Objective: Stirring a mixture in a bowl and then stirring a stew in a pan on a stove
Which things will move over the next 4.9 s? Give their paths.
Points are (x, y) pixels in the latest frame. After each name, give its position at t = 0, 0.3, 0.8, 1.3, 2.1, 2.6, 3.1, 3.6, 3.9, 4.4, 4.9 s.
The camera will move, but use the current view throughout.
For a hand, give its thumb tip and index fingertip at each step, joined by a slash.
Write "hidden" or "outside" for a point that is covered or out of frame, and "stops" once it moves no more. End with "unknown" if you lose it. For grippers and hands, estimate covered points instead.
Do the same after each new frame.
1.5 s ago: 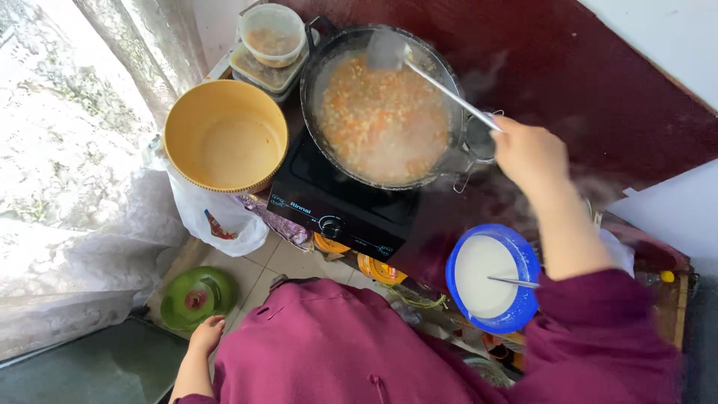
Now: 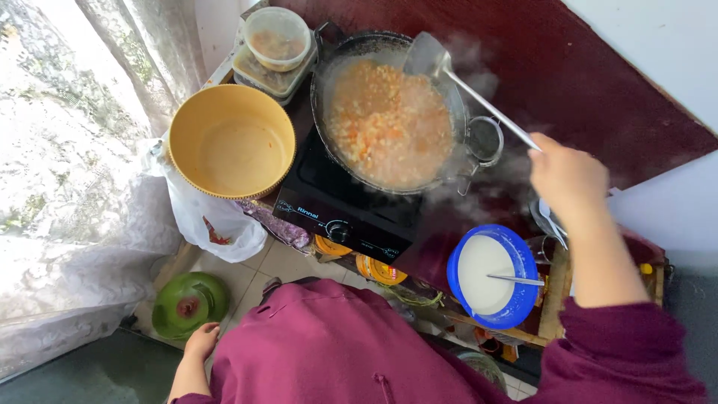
long-handled metal spatula: (476, 97) (432, 84) (449, 136) (434, 125) (419, 138) (450, 105) (464, 146) (421, 138) (444, 166) (431, 182) (442, 194)
left hand: (220, 325)/(223, 324) (223, 311)/(224, 308) (214, 317)/(215, 314) (201, 305)/(203, 301) (193, 294)/(196, 293) (205, 293)/(207, 292) (206, 311)/(205, 311) (199, 301)/(202, 299) (195, 313)/(195, 311) (197, 311)/(198, 308) (201, 308)/(203, 306)
right hand: (537, 155)/(531, 143) (485, 153)/(479, 132) (517, 203)/(511, 183) (473, 174)/(469, 172) (466, 177)/(463, 165) (488, 179)/(486, 163) (522, 214)/(515, 196) (462, 184)/(454, 180) (505, 229)/(496, 216) (489, 242)/(481, 227) (499, 249)/(488, 236)

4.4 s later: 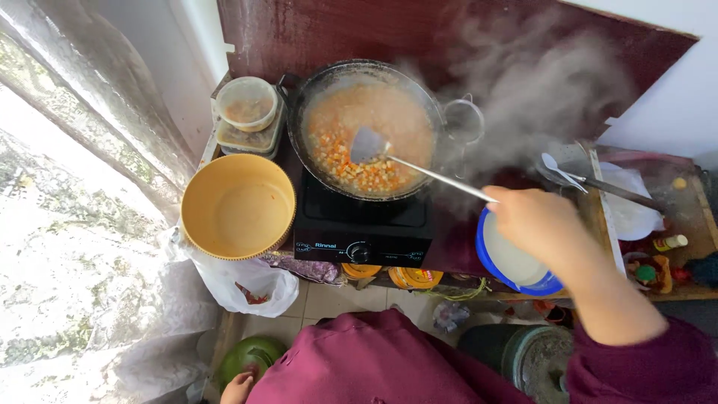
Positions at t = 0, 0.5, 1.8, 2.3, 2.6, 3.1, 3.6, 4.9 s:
long-handled metal spatula: (424, 172) (438, 179) (436, 147) (462, 148) (470, 153) (463, 166) (465, 164) (461, 171)
left hand: (257, 372)/(257, 369) (260, 368)/(261, 366) (318, 396)/(317, 396) (326, 388)/(325, 386) (321, 389)/(319, 387) (320, 399)/(317, 397) (295, 361)/(292, 358) (257, 356)/(257, 355)
right hand: (499, 207)/(487, 196) (511, 210)/(496, 202) (488, 205)/(482, 187) (508, 219)/(490, 206) (514, 226)/(495, 213) (510, 234)/(491, 223) (528, 227)/(522, 224) (525, 230)/(530, 220)

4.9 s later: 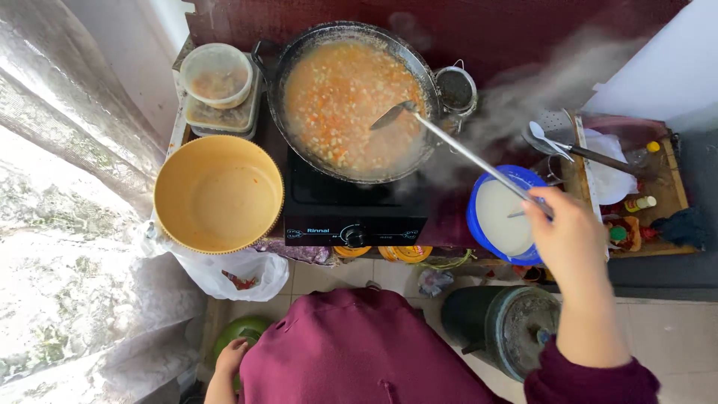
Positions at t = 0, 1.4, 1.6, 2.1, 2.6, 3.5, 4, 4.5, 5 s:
long-handled metal spatula: (460, 147) (501, 170) (473, 164) (495, 112) (504, 101) (475, 50) (424, 42) (427, 22) (393, 39)
left hand: (251, 339)/(250, 337) (248, 351)/(250, 348) (250, 352)/(251, 349) (275, 343)/(272, 340) (310, 355)/(309, 354) (332, 381)/(331, 377) (334, 386)/(333, 382) (334, 380)/(333, 377) (323, 372)/(322, 368)
right hand: (526, 206)/(530, 196) (579, 222)/(581, 206) (543, 209)/(544, 194) (567, 166)/(568, 152) (592, 121)/(588, 111) (554, 58)/(553, 48) (497, 42)/(499, 35) (500, 53)/(499, 47) (450, 79)/(458, 82)

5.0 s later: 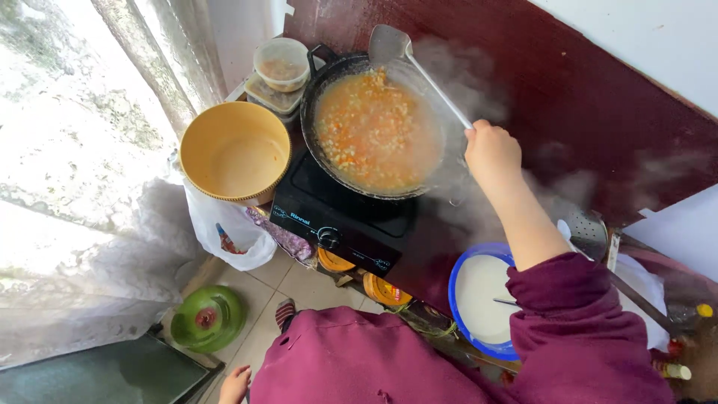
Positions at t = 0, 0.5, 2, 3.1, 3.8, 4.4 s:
long-handled metal spatula: (430, 81) (418, 113) (421, 122) (391, 160) (348, 155) (382, 182)
left hand: (253, 363)/(255, 361) (219, 335)/(221, 333) (191, 302)/(195, 301) (190, 308)/(193, 308) (192, 309)/(195, 308) (198, 311)/(201, 309)
right hand: (470, 133)/(478, 139) (458, 174)/(460, 192) (441, 180)/(444, 179) (444, 221)/(451, 241) (398, 227)/(400, 227) (426, 237)/(438, 251)

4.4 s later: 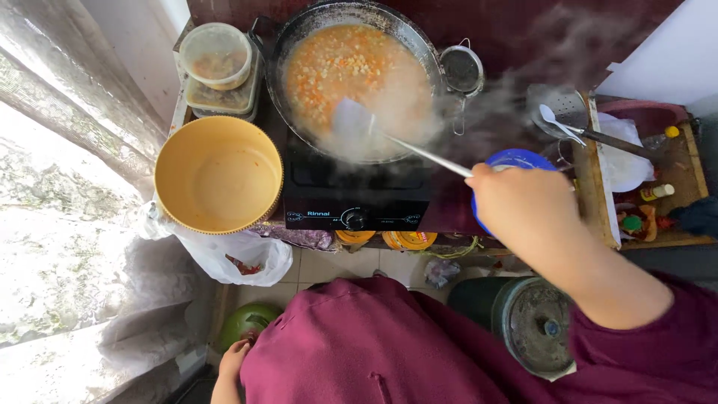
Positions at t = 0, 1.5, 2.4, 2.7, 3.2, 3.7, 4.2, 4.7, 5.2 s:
long-handled metal spatula: (409, 147) (400, 26) (397, 24) (386, 66) (431, 21) (412, 76) (406, 29) (427, 119) (416, 129)
left hand: (251, 340)/(253, 337) (307, 346)/(308, 343) (328, 366)/(327, 361) (338, 372)/(338, 369) (328, 364)/(327, 360) (308, 354)/(307, 351) (272, 330)/(272, 326) (257, 338)/(256, 335) (259, 333)/(259, 330)
right hand: (480, 182)/(493, 190) (469, 65)/(468, 59) (468, 47)/(472, 51) (456, 55)/(460, 60) (509, 35)/(512, 39) (496, 73)/(494, 86) (470, 95)/(471, 75) (506, 157)/(505, 161) (497, 169)/(498, 174)

